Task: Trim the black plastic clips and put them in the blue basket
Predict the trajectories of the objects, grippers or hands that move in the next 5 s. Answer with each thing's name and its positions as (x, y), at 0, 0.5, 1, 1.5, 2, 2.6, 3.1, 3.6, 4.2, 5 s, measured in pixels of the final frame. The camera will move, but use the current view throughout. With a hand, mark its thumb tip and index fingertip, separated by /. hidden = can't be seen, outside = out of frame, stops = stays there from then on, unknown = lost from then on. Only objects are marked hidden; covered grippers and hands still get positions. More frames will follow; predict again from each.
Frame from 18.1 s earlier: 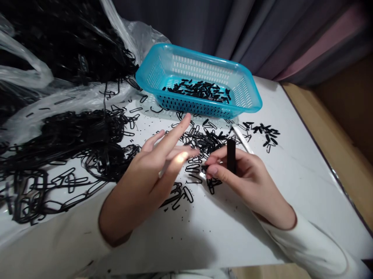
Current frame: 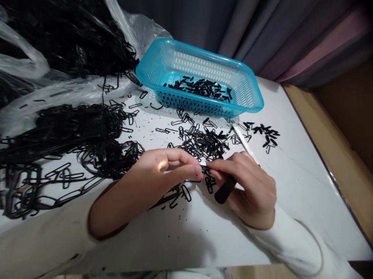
black tweezers: (225, 189) (277, 82) (214, 130) (220, 131) (226, 157) (233, 165) (231, 200) (195, 265) (188, 210) (165, 267)
small black plastic clip: (205, 168) (247, 77) hidden hidden hidden hidden hidden hidden hidden hidden
small black plastic clip: hidden hidden hidden hidden (200, 164) (216, 157) (201, 194) (176, 220) hidden hidden
left hand: (203, 166)/(200, 176) (188, 145)/(200, 147) (183, 148)/(192, 127) (184, 141)/(175, 179) (182, 143)/(194, 156) (173, 145)/(199, 124) (154, 109)/(200, 124) (164, 116)/(199, 133) (158, 115)/(205, 138) (149, 114)/(211, 147)
right hand: (211, 174)/(207, 170) (256, 84)/(249, 86) (217, 129)/(207, 123) (211, 132)/(208, 128) (200, 162)/(206, 174) (215, 149)/(211, 162) (203, 188)/(194, 196) (165, 217)/(157, 213) (188, 189)/(171, 184) (175, 205)/(156, 204)

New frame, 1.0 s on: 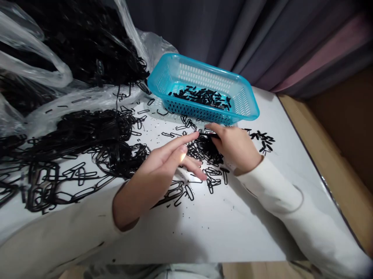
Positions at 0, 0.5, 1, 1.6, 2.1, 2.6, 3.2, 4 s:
black tweezers: (215, 136) (221, 136) (227, 158) (233, 166) (231, 194) (201, 251) (194, 204) (176, 251)
small black plastic clip: hidden hidden (204, 165) (218, 159) (206, 189) (184, 213) hidden hidden
left hand: (189, 150)/(197, 133) (191, 145)/(182, 177) (189, 146)/(198, 159) (183, 148)/(203, 130) (168, 117)/(204, 130) (175, 123)/(202, 138) (171, 122)/(208, 142) (163, 121)/(214, 150)
right hand: (218, 135)/(209, 129) (213, 137)/(210, 133) (205, 162)/(210, 174) (218, 152)/(214, 163) (208, 184)/(201, 190) (174, 210)/(167, 207) (194, 186)/(179, 182) (183, 199)/(166, 199)

